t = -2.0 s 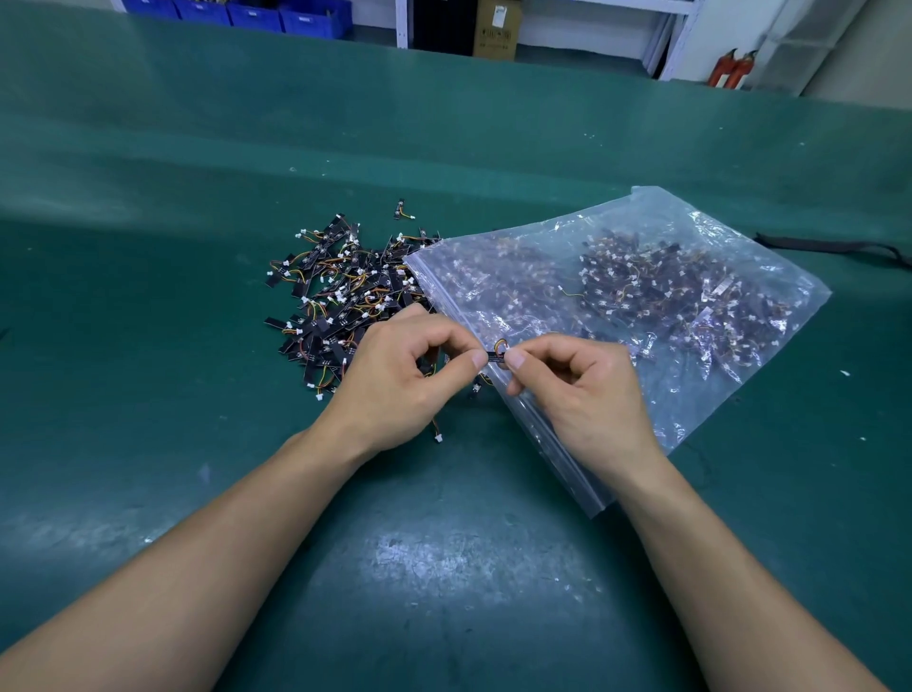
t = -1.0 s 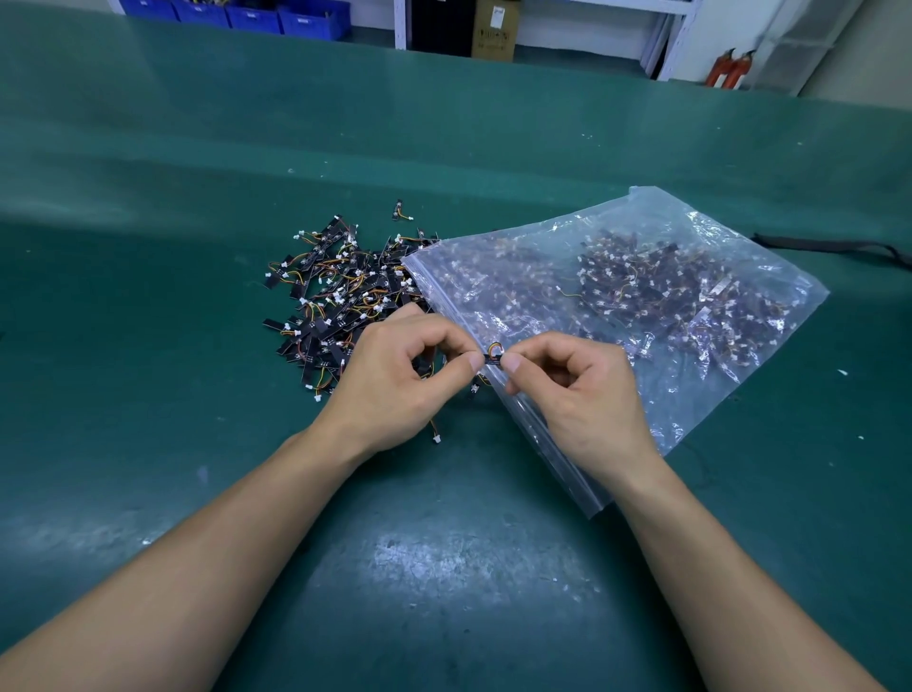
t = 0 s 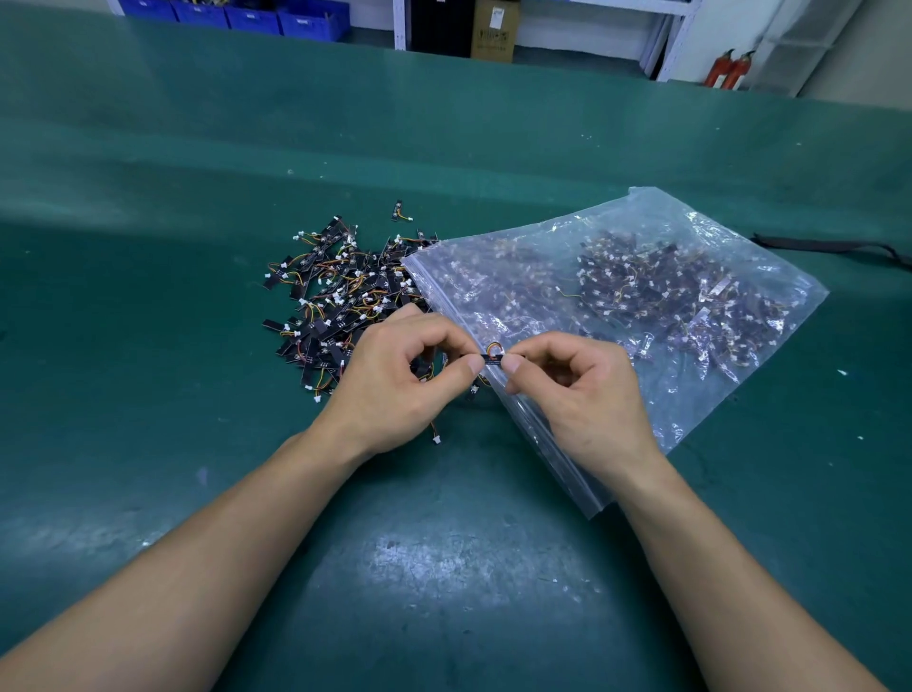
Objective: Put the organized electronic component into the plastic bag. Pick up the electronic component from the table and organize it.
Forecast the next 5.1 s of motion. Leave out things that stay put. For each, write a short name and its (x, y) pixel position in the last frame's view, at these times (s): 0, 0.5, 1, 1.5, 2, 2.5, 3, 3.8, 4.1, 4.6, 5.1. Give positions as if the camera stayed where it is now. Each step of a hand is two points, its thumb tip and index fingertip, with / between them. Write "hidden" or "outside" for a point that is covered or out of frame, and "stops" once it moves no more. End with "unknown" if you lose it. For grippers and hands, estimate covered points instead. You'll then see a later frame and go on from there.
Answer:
clear plastic zip bag: (626, 314) (626, 314) (644, 310) (646, 308) (624, 314) stops
small black wired component: (493, 358) (495, 353) (530, 353) hidden hidden hidden hidden hidden hidden hidden hidden
small black wired component: hidden hidden hidden hidden hidden hidden hidden (399, 300) (410, 309) (424, 313) (484, 375)
left hand: (478, 357)/(475, 370) (470, 353)/(470, 363) (523, 343)/(519, 348) (567, 320)/(556, 340) (416, 335)/(412, 330) (413, 341)/(413, 337) (403, 297)/(403, 292) (399, 302)/(402, 297) (398, 310)/(410, 291) (412, 325)/(418, 277) (479, 382)/(484, 321)
right hand: (503, 359)/(502, 371) (512, 390)/(517, 365) (554, 338)/(546, 332) (572, 324)/(568, 316) (498, 389)/(509, 386) (503, 382)/(509, 384) (504, 378)/(509, 381) (505, 373)/(510, 378) (506, 373)/(511, 376) (508, 368)/(510, 370) (494, 370)/(493, 386)

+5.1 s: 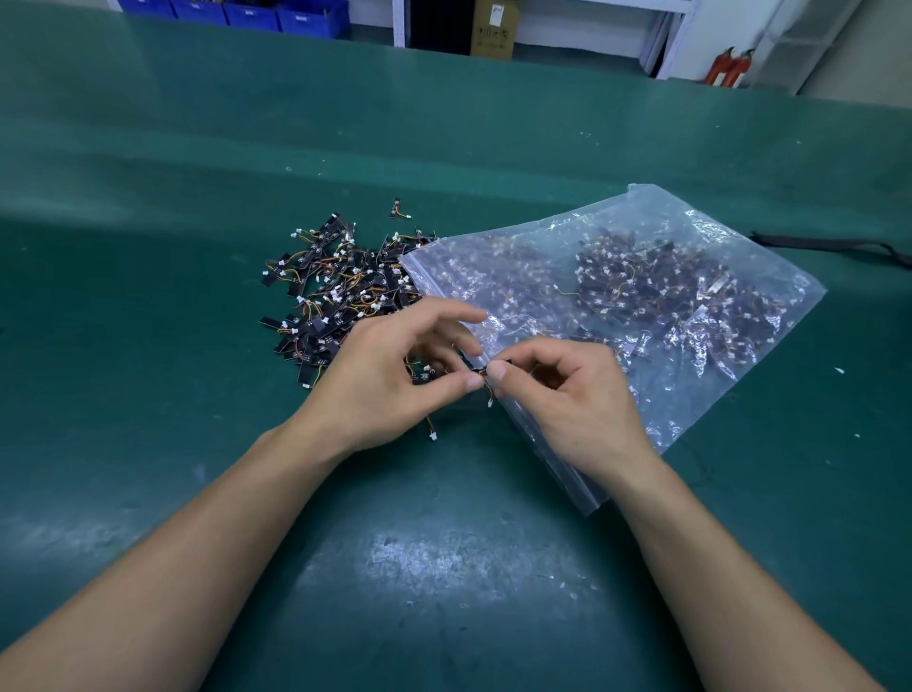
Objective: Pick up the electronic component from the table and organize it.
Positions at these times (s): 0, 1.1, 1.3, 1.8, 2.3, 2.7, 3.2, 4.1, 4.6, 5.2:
left hand: (477, 379)/(482, 319) (480, 369)/(476, 358) (476, 356)/(469, 368) (468, 353)/(467, 371) (466, 352)/(465, 371) (468, 357)/(464, 374) stops
right hand: (492, 367)/(490, 383) (494, 353)/(488, 373) (491, 366)/(482, 385) (505, 350)/(504, 379) (495, 355)/(490, 377) (498, 354)/(499, 381) (492, 360)/(490, 382) stops

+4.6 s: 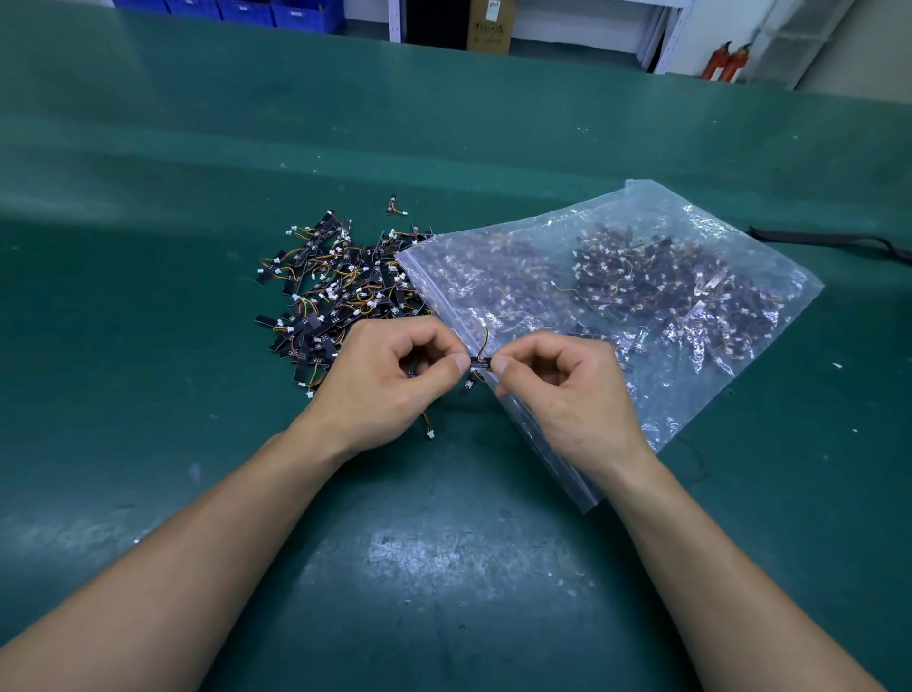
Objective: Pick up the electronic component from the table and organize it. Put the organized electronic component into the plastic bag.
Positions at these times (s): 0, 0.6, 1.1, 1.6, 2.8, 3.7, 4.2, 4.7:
clear plastic zip bag: (620, 307) (620, 307) (620, 307) (620, 307) (620, 307) (640, 300) (642, 301) (623, 308)
small black wired component: (480, 362) (478, 360) (479, 363) (480, 360) (482, 360) (532, 341) hidden hidden
left hand: (462, 359)/(462, 374) (461, 357)/(460, 370) (462, 358)/(462, 372) (462, 357)/(462, 371) (461, 356)/(461, 371) (517, 329)/(520, 335) (550, 311)/(530, 330) (419, 337)/(420, 327)
right hand: (492, 362)/(490, 372) (488, 358)/(489, 370) (492, 359)/(489, 371) (492, 360)/(490, 372) (507, 362)/(492, 366) (563, 318)/(558, 312) (571, 317)/(567, 307) (498, 381)/(504, 374)

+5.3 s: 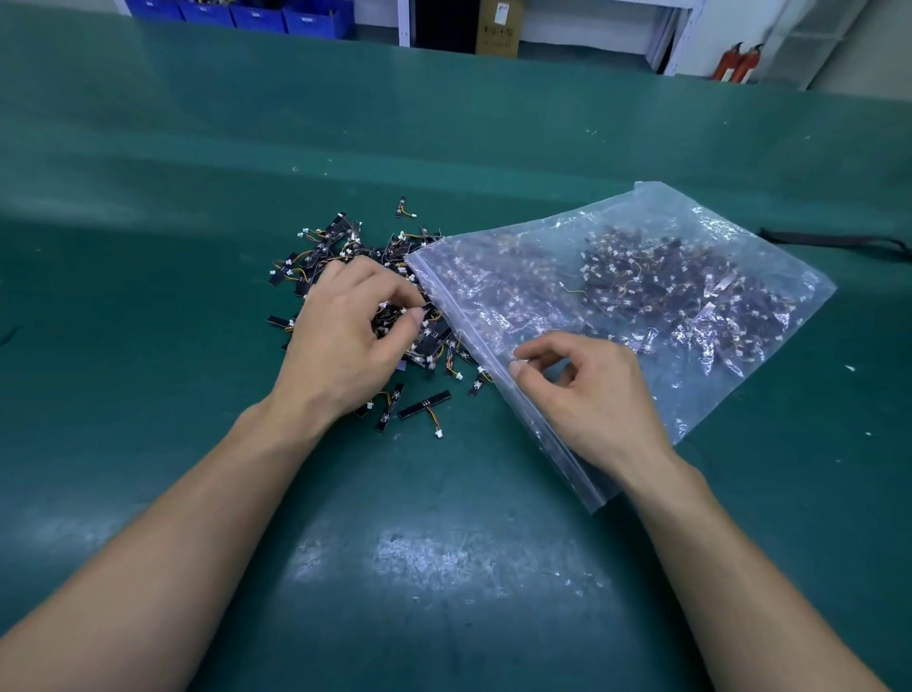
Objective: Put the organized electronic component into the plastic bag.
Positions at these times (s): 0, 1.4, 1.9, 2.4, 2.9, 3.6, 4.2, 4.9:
small black wired component: hidden (483, 375) (490, 360) stops
left hand: (413, 307)/(415, 308) (479, 351)/(476, 357) (454, 322)/(467, 335) (475, 357)/(474, 368) stops
right hand: (513, 364)/(514, 363) (489, 380)/(496, 402) (509, 353)/(512, 375) (503, 355)/(504, 369) (503, 358)/(497, 373) stops

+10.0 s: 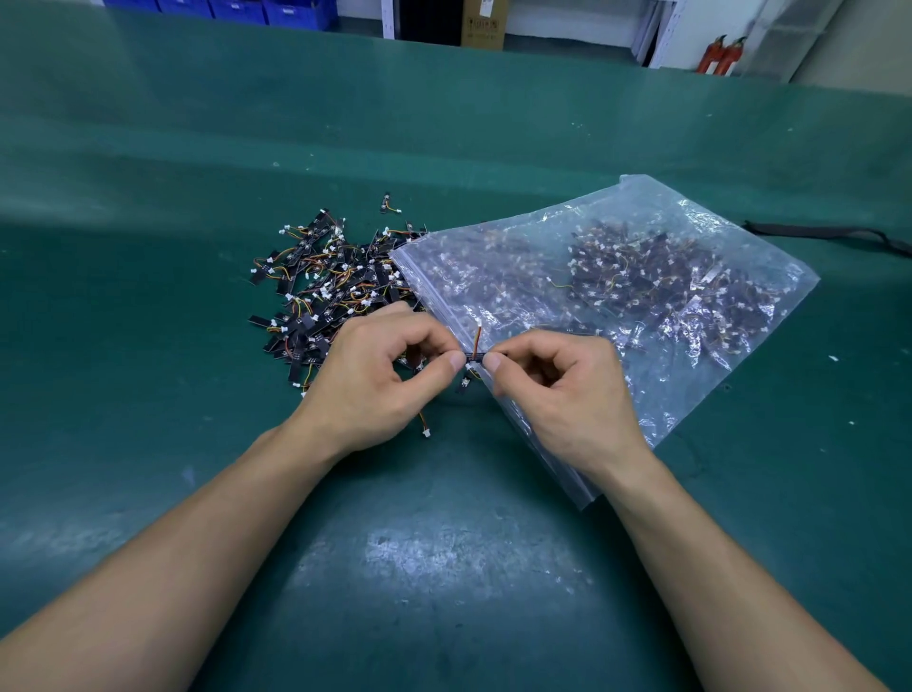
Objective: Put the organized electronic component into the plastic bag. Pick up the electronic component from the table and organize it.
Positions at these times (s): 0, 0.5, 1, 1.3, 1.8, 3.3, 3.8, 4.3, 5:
clear plastic zip bag: (616, 304) (616, 304) (626, 302) (636, 296) (637, 295) (617, 303) stops
small black wired component: (475, 357) (474, 350) (498, 344) (545, 330) hidden hidden hidden hidden hidden
small black wired component: hidden hidden hidden hidden hidden (454, 348) (469, 356) (466, 372) (480, 353)
left hand: (458, 354)/(456, 365) (448, 352)/(447, 362) (478, 342)/(476, 346) (549, 309)/(530, 320) (543, 292)/(545, 311) (443, 321)/(438, 318) (452, 347)/(462, 313) (460, 355)/(468, 319) (458, 352)/(458, 362)
right hand: (487, 356)/(484, 369) (484, 382)/(494, 352) (546, 338)/(537, 319) (573, 317)/(567, 291) (577, 312)/(573, 289) (474, 367)/(481, 343) (482, 363)/(484, 376) (468, 378)/(470, 391) (483, 357)/(487, 368)

